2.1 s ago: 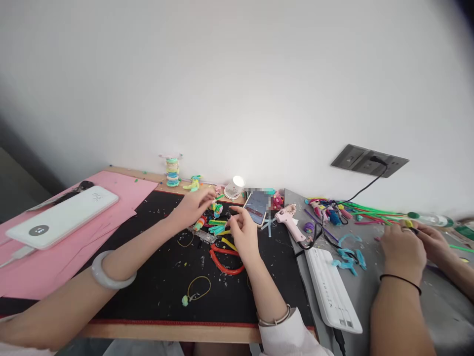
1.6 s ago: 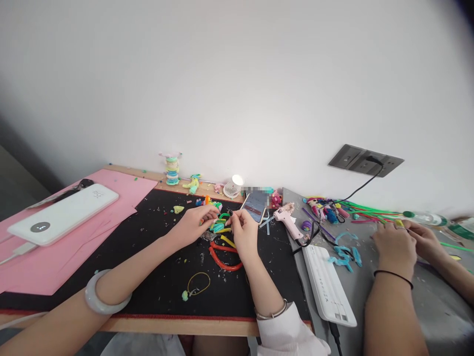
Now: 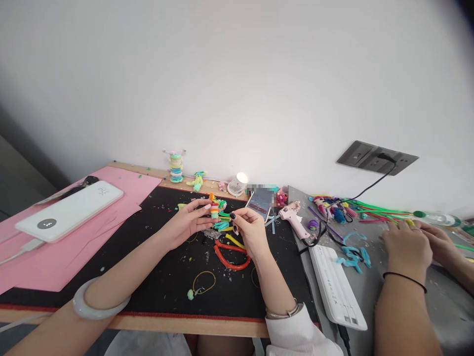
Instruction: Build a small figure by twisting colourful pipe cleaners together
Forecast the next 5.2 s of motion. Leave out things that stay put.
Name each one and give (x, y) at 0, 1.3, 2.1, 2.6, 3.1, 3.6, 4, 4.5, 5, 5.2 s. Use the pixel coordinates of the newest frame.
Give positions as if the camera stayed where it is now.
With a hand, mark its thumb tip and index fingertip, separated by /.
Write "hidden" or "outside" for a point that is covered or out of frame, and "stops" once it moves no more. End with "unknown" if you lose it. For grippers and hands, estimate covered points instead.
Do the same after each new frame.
rainbow striped pipe cleaner figure: (215, 212) (219, 216) (218, 216) (220, 216) (220, 217) (221, 219) stops
left hand: (211, 208)/(213, 203) (216, 215)/(221, 205) (214, 212)/(219, 202) (217, 215)/(222, 204) (220, 221)/(223, 207) (220, 220)/(222, 212) (220, 224)/(218, 220) (219, 223)/(222, 216) (218, 219)/(222, 216) (219, 224)/(222, 218)

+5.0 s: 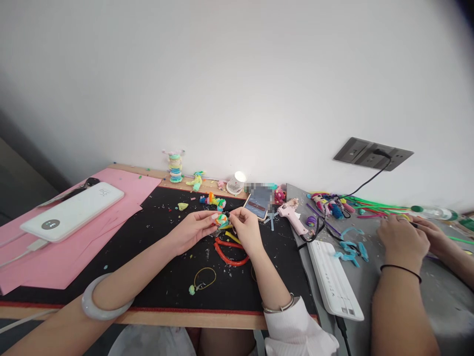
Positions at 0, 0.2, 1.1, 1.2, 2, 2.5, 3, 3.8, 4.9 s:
right hand: (229, 214)/(229, 218) (231, 213)/(231, 216) (226, 217)/(226, 221) (225, 218)/(226, 224) (221, 223)/(219, 226) (223, 218)/(228, 222) (227, 216)/(228, 216) (223, 218)/(226, 213) (223, 218)/(220, 216)

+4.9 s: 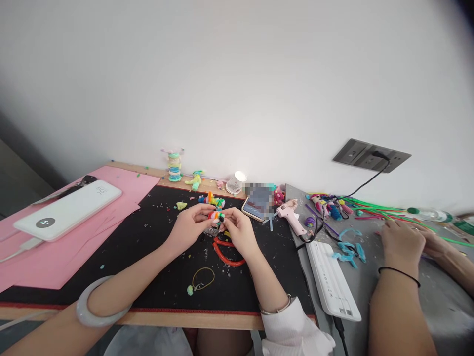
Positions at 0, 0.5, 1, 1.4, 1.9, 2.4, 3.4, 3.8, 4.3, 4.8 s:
rainbow striped pipe cleaner figure: (217, 217) (217, 216) (217, 215) (217, 217) (217, 216) (217, 213) (216, 216) (217, 213) (217, 211) (194, 196)
left hand: (217, 220)/(215, 209) (218, 219)/(217, 212) (217, 219)/(217, 211) (217, 219)/(217, 214) (217, 219)/(217, 214) (217, 217)/(217, 208) (215, 218)/(216, 211) (216, 216)/(217, 209) (215, 213)/(216, 206) (193, 197)/(193, 192)
right hand: (222, 218)/(220, 216) (222, 218)/(219, 215) (221, 217)/(220, 215) (221, 219)/(219, 215) (221, 220)/(217, 216) (223, 218)/(219, 213) (221, 219)/(218, 217) (222, 218)/(218, 214) (227, 215)/(224, 201) (244, 208)/(240, 222)

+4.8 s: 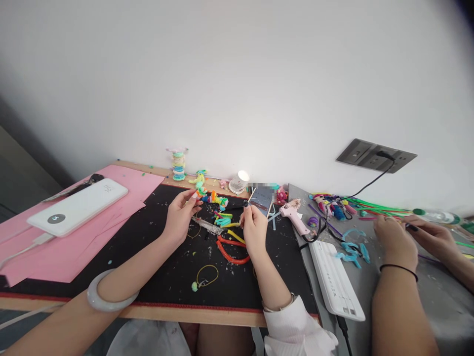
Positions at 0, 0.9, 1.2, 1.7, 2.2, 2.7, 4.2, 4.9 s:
rainbow striped pipe cleaner figure: (199, 195) (202, 196) (201, 196) (214, 207) (216, 207) (217, 210) (221, 219) (220, 222)
left hand: (198, 196)/(198, 191) (198, 195)/(200, 195) (198, 195)/(200, 195) (213, 202)/(214, 204) (213, 203)/(214, 204) (216, 206)/(218, 207) (223, 216)/(222, 216) (225, 225)/(224, 221)
right hand: (248, 207)/(244, 221) (239, 211)/(231, 203) (245, 206)/(238, 201) (235, 212)/(236, 205) (242, 210)/(237, 204) (240, 208)/(236, 207) (230, 214)/(229, 209) (231, 215)/(229, 211)

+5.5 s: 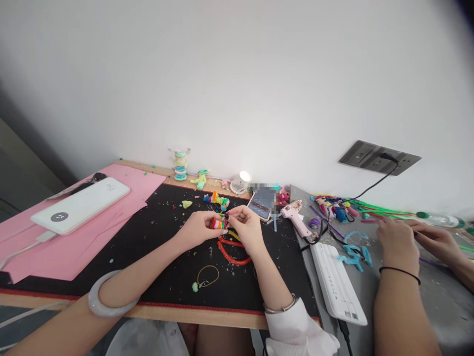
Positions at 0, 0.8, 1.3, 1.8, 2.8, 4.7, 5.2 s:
rainbow striped pipe cleaner figure: (218, 224) (219, 220) (218, 221) (215, 214) (215, 212) (221, 207) (218, 209)
left hand: (226, 232)/(224, 224) (225, 225)/(223, 224) (223, 225)/(222, 213) (219, 217)/(221, 210) (220, 211)/(220, 212) (218, 209)/(218, 203) (218, 209)/(216, 208)
right hand: (229, 217)/(230, 214) (229, 215)/(231, 218) (228, 215)/(231, 218) (223, 215)/(224, 221) (226, 218)/(225, 222) unknown

